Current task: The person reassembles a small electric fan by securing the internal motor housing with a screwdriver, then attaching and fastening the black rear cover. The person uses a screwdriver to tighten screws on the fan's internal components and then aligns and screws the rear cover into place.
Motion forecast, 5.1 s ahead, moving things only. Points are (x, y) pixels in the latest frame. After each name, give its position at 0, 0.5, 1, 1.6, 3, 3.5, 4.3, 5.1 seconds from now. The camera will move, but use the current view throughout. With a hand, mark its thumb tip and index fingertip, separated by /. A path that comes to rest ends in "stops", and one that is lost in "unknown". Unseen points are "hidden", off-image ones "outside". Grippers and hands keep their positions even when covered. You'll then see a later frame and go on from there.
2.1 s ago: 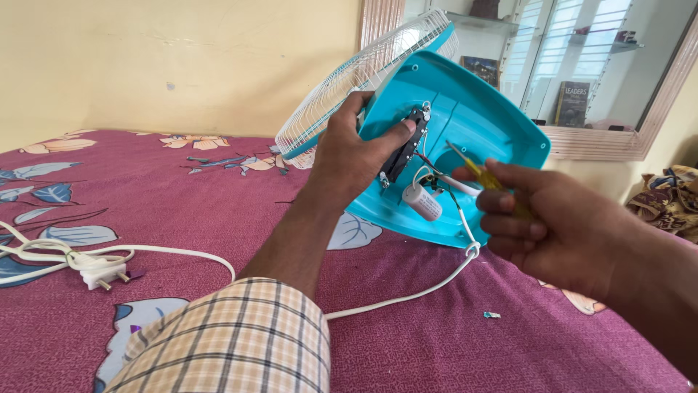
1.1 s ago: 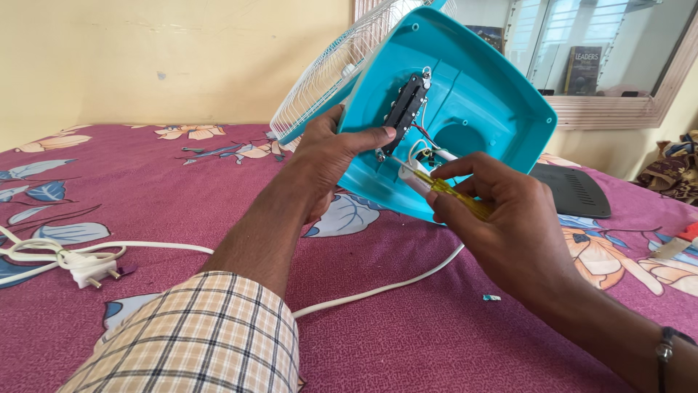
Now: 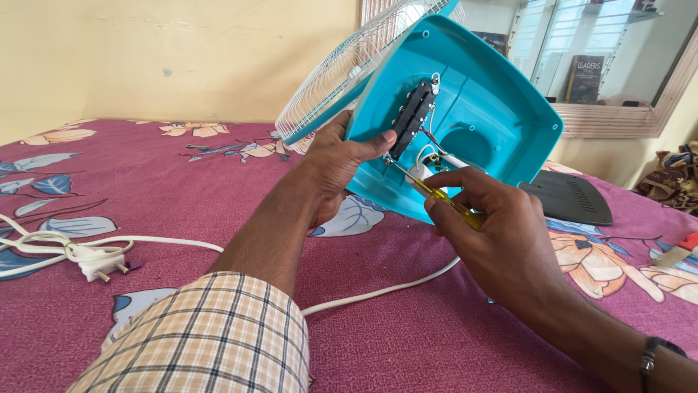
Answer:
yellow-handled screwdriver: (438, 195) (436, 194) (434, 197) (415, 195) (439, 195) (439, 197) (433, 194) (427, 196)
left hand: (396, 137)/(380, 114) (395, 137)/(375, 114) (384, 142)/(375, 116) (382, 146)/(375, 113) (389, 136)/(379, 124) stops
right hand: (433, 205)/(430, 188) (430, 204)/(427, 184) (425, 202)/(422, 183) (431, 191)/(436, 201) (430, 204)/(427, 182) (432, 205)/(427, 181) (434, 201)/(423, 180) (446, 192)/(411, 191)

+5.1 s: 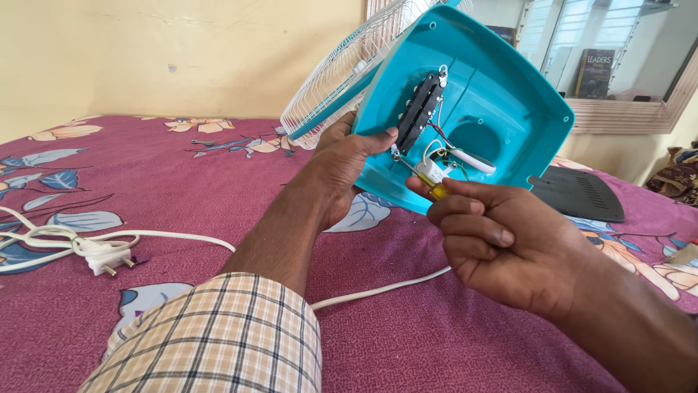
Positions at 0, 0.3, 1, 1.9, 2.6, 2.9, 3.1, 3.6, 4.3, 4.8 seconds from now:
yellow-handled screwdriver: (437, 190) (453, 175) (445, 185) (445, 186) (433, 189) (452, 196) (459, 185) (450, 184) (447, 187) (425, 179)
right hand: (456, 186)/(421, 185) (451, 181)/(445, 169) (436, 196)/(428, 174) (439, 196)/(429, 173) (449, 181)/(452, 192) (458, 183)/(450, 191) (451, 192)/(448, 169) (440, 192)/(429, 172) (439, 192)/(428, 172) (426, 185)/(422, 179)

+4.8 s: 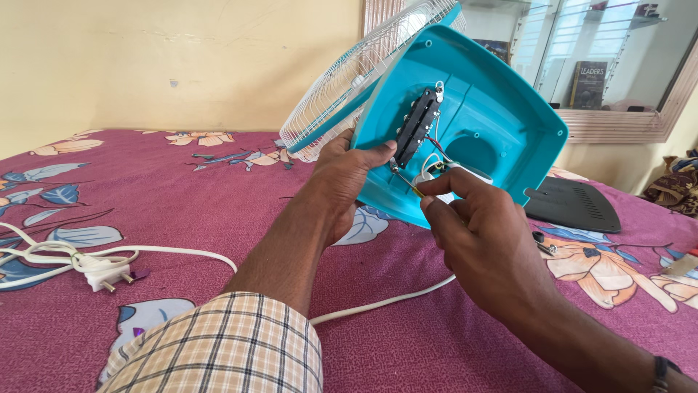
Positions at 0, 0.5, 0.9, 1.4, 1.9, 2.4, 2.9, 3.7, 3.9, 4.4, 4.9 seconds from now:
yellow-handled screwdriver: (422, 195) (429, 203) (456, 185) (440, 203) (437, 203) (426, 198) (425, 200) (447, 206) (449, 204) (446, 200) (446, 207)
left hand: (394, 145)/(386, 133) (392, 147)/(388, 135) (386, 147)/(388, 131) (382, 144)/(387, 135) (383, 146)/(386, 134) (384, 141)/(385, 128) (394, 145)/(375, 128) (424, 136)/(398, 93) (424, 145)/(402, 92) (425, 145)/(402, 107) (424, 146)/(405, 109)
right hand: (423, 201)/(419, 195) (444, 200)/(442, 198) (459, 194)/(449, 179) (432, 210)/(420, 190) (428, 209)/(418, 187) (424, 197)/(420, 185) (441, 197)/(427, 194) (433, 209)/(429, 190) (435, 207)/(433, 187) (434, 203)/(429, 186) (436, 210)/(428, 194)

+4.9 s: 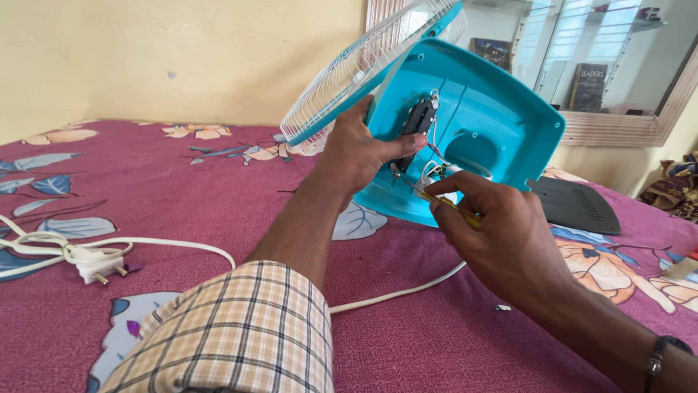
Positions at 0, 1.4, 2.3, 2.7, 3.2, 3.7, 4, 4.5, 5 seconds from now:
yellow-handled screwdriver: (446, 203) (439, 201) (419, 198) (421, 201) (421, 201) (421, 200) (421, 200) (434, 206) (421, 195)
left hand: (427, 143)/(409, 106) (412, 136)/(387, 107) (410, 134)/(383, 108) (407, 134)/(386, 107) (410, 135)/(391, 106) (411, 135)/(394, 108) (413, 133)/(396, 110) (412, 133)/(393, 106) (414, 132)/(392, 103)
right hand: (436, 206)/(429, 190) (436, 201)/(427, 189) (424, 202)/(430, 201) (421, 204)/(427, 194) (423, 203)/(427, 198) (423, 202)/(426, 201) (423, 198)/(422, 207) (418, 216)/(431, 208) (418, 199)/(421, 200)

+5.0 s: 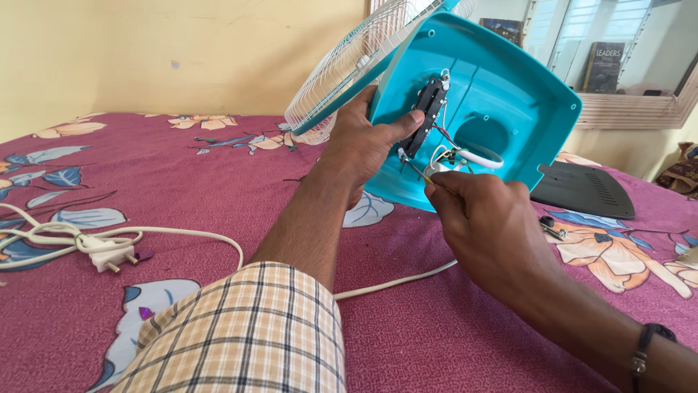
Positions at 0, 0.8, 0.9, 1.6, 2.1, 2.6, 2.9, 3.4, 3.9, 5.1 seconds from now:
yellow-handled screwdriver: (431, 182) (451, 201) (458, 196) (450, 191) (450, 189) (428, 185) (426, 187) (455, 200) (453, 190) (448, 190)
left hand: (423, 116)/(399, 87) (418, 123)/(395, 97) (418, 122)/(394, 88) (413, 122)/(392, 99) (413, 123)/(391, 100) (416, 122)/(397, 96) (414, 123)/(394, 95) stops
right hand: (427, 186)/(430, 187) (451, 184)/(429, 207) (450, 176)/(430, 188) (435, 198)/(429, 172) (438, 196)/(428, 170) (422, 189)/(421, 186) (431, 176)/(425, 183) (450, 183)/(439, 191) (438, 198)/(430, 169) (439, 196)/(432, 172)

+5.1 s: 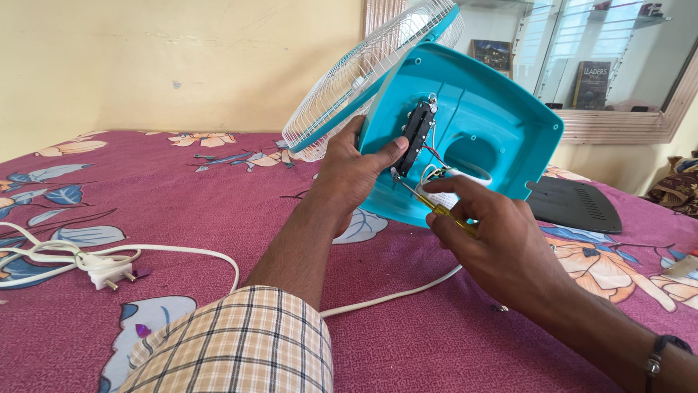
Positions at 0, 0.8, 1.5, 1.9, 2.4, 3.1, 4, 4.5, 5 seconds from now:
yellow-handled screwdriver: (440, 210) (443, 206) (444, 206) (438, 205) (422, 201) (450, 214) (444, 204) (443, 203) (433, 199)
left hand: (405, 144)/(384, 121) (406, 144)/(388, 121) (406, 145)/(390, 123) (408, 144)/(387, 119) (408, 144)/(388, 122) (409, 145)/(390, 119) (397, 145)/(384, 136) (397, 145)/(387, 135) (394, 152)/(382, 133)
right hand: (431, 216)/(424, 192) (431, 210)/(435, 201) (434, 208)/(435, 202) (431, 206)/(430, 198) (428, 204)/(420, 199) (450, 200)/(441, 213) (435, 212)/(436, 198) (435, 206)/(438, 200) (432, 201)/(436, 200)

